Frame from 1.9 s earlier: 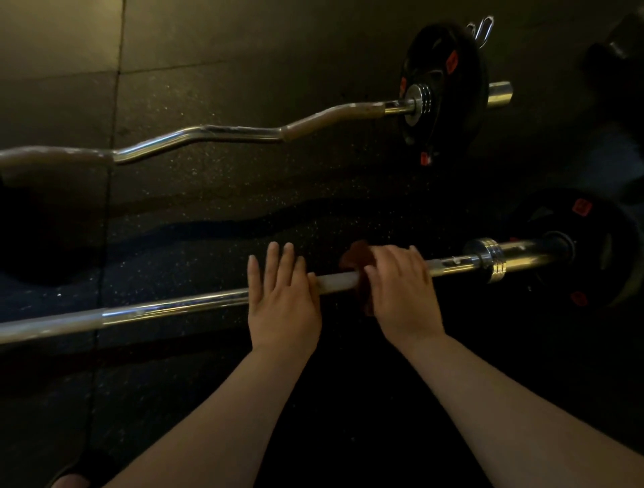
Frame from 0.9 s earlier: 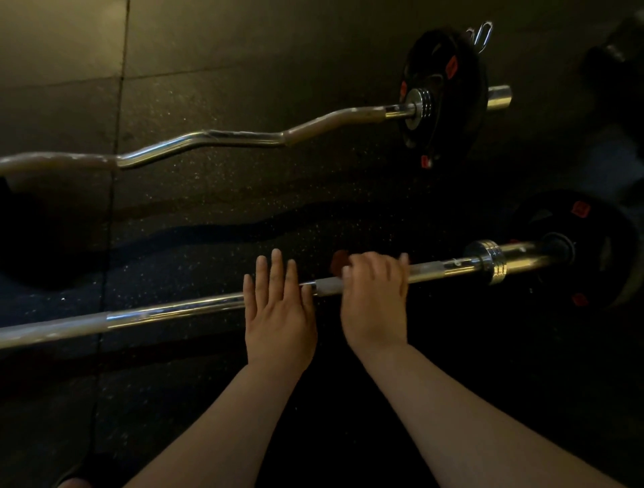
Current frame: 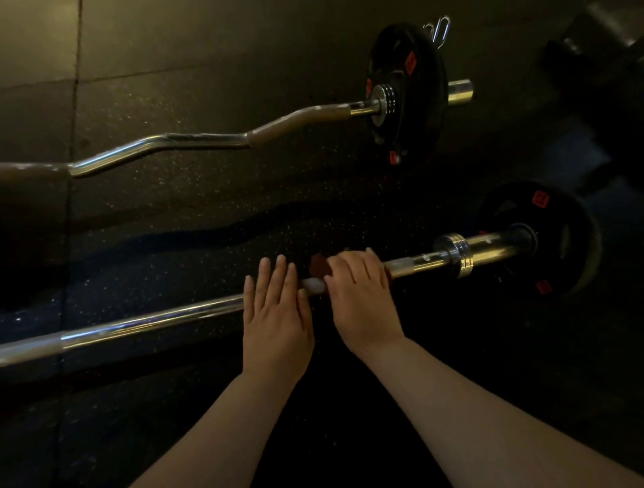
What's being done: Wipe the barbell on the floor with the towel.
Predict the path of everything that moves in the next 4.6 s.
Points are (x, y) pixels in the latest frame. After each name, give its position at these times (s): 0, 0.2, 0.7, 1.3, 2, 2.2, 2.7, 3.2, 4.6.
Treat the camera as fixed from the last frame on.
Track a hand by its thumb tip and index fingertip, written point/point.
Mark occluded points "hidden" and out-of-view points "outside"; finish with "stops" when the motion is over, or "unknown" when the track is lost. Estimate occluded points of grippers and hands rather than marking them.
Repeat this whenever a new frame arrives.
dark red towel: (322, 265) (380, 249) (390, 249) (400, 257) (395, 251) (398, 256) (393, 250) (372, 261) (335, 264)
left hand: (302, 291)/(291, 259) (311, 296)/(304, 262) (311, 293)/(302, 261) (312, 293)/(301, 262) (312, 290)/(302, 260) (311, 292)/(303, 264) (310, 297)/(300, 263) (297, 299)/(288, 266) (273, 311)/(263, 274)
right hand: (333, 278)/(333, 265) (390, 261)/(394, 247) (398, 269)/(404, 244) (403, 274)/(412, 253) (403, 261)/(412, 234) (395, 274)/(408, 253) (395, 256)/(405, 246) (382, 264)/(387, 252) (342, 280)/(349, 263)

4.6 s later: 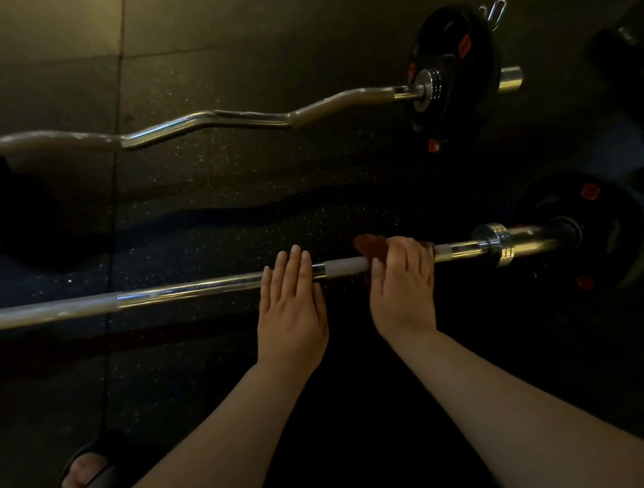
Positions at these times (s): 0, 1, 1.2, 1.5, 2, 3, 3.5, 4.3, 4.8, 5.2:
dark red towel: (373, 247) (326, 246) (372, 242) (356, 247) (397, 235) (441, 243) (430, 247) (352, 246) (338, 251) (352, 260)
left hand: (316, 286)/(305, 251) (318, 283)/(304, 250) (319, 274)/(309, 245) (321, 275)/(307, 243) (330, 276)/(319, 247) (354, 277)/(340, 248) (347, 281)/(335, 251) (328, 292)/(314, 261) (330, 286)/(313, 249) (358, 281)/(333, 242)
right hand: (380, 262)/(387, 246) (333, 248)/(338, 249) (381, 234)/(388, 248) (366, 234)/(376, 249) (402, 236)/(406, 240) (444, 260)/(456, 238) (433, 265)/(447, 244) (354, 260)/(363, 248) (350, 264)/(342, 247) (364, 274)/(350, 244)

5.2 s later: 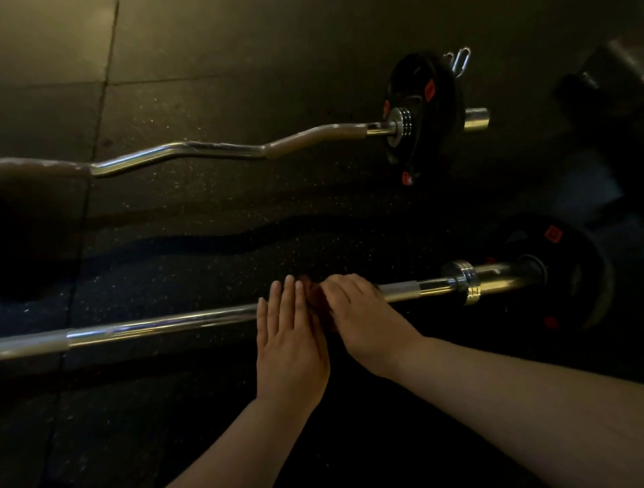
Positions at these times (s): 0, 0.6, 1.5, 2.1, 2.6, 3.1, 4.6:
dark red towel: (317, 296) (407, 274) (452, 266) (469, 272) (489, 279) (489, 279) (482, 267)
left hand: (319, 320)/(298, 277) (382, 311)/(369, 270) (423, 297)/(411, 260) (437, 293)/(425, 257) (452, 296)/(438, 259) (449, 304)/(439, 266) (433, 308)/(421, 269)
right hand: (328, 311)/(316, 278) (416, 302)/(414, 264) (465, 285)/(473, 245) (475, 294)/(477, 247) (510, 309)/(500, 267) (505, 300)/(499, 268) (505, 251)/(487, 234)

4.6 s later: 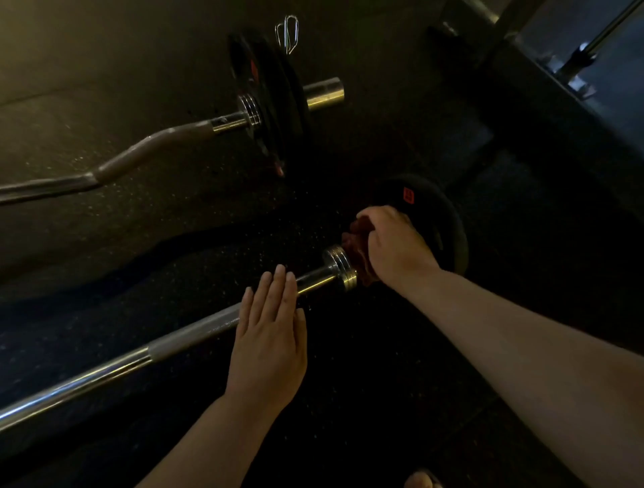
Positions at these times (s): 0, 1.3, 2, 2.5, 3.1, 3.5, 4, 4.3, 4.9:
dark red towel: (359, 248) (334, 252) (288, 273) (258, 298) (260, 289) (266, 289) (247, 295) (235, 302) (178, 330)
left hand: (299, 313)/(290, 270) (265, 332)/(254, 288) (241, 335)/(227, 294) (213, 347)/(205, 307) (181, 360)/(178, 319) (179, 360)/(175, 320) (171, 370)/(165, 328) (160, 375)/(153, 332) (132, 393)/(122, 348)
right hand: (374, 227)/(357, 212) (336, 300)/(321, 270) (247, 310)/(236, 285) (265, 303)/(258, 272) (263, 293)/(261, 265) (270, 301)/(269, 275) (221, 326)/(216, 292) (242, 312)/(240, 281) (151, 369)/(135, 331)

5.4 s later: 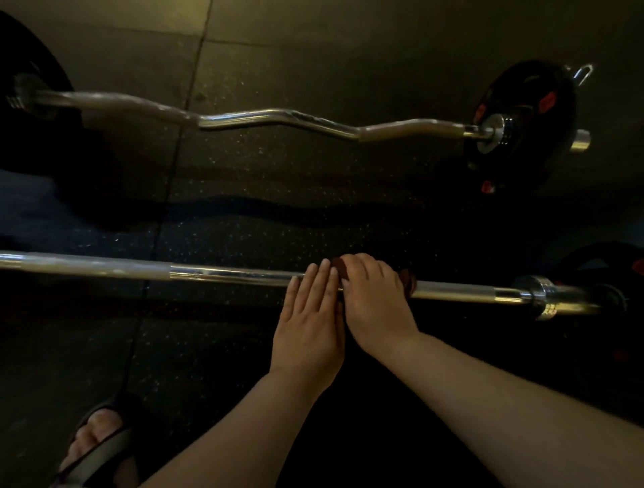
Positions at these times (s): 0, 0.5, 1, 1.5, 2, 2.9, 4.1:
dark red towel: (372, 274) (340, 274) (345, 270) (328, 274) (280, 279) (254, 258) (246, 274)
left hand: (341, 306)/(334, 266) (315, 302)/(314, 264) (297, 301)/(305, 259) (255, 316)/(270, 280) (243, 312)/(253, 272) (224, 308)/(226, 268) (208, 310)/(209, 268)
right hand: (342, 280)/(342, 257) (347, 285)/(346, 260) (341, 281)/(350, 256) (303, 288)/(310, 260) (288, 287)/(291, 257) (254, 265)/(266, 250) (251, 272)/(264, 250)

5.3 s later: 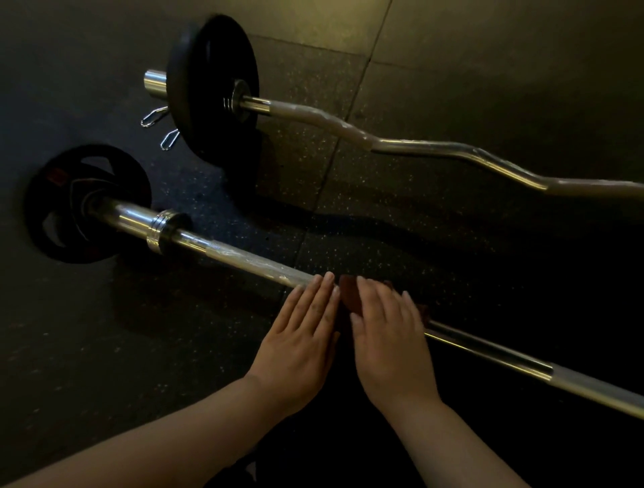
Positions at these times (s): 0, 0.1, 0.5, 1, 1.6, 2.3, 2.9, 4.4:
dark red towel: (352, 294) (371, 300) (352, 294) (365, 296) (336, 283) (338, 291) (338, 291) (404, 310)
left hand: (335, 334)/(334, 290) (329, 330)/(330, 286) (322, 328)/(319, 285) (319, 324)/(315, 281) (323, 326)/(318, 280) (320, 326)/(315, 280) (316, 326)/(313, 281) (328, 327)/(325, 282)
right hand: (354, 315)/(361, 280) (388, 303)/(394, 280) (359, 311)/(368, 280) (375, 306)/(385, 279) (345, 268)/(350, 267) (343, 304)/(350, 278) (349, 272)/(356, 271) (417, 308)/(429, 296)

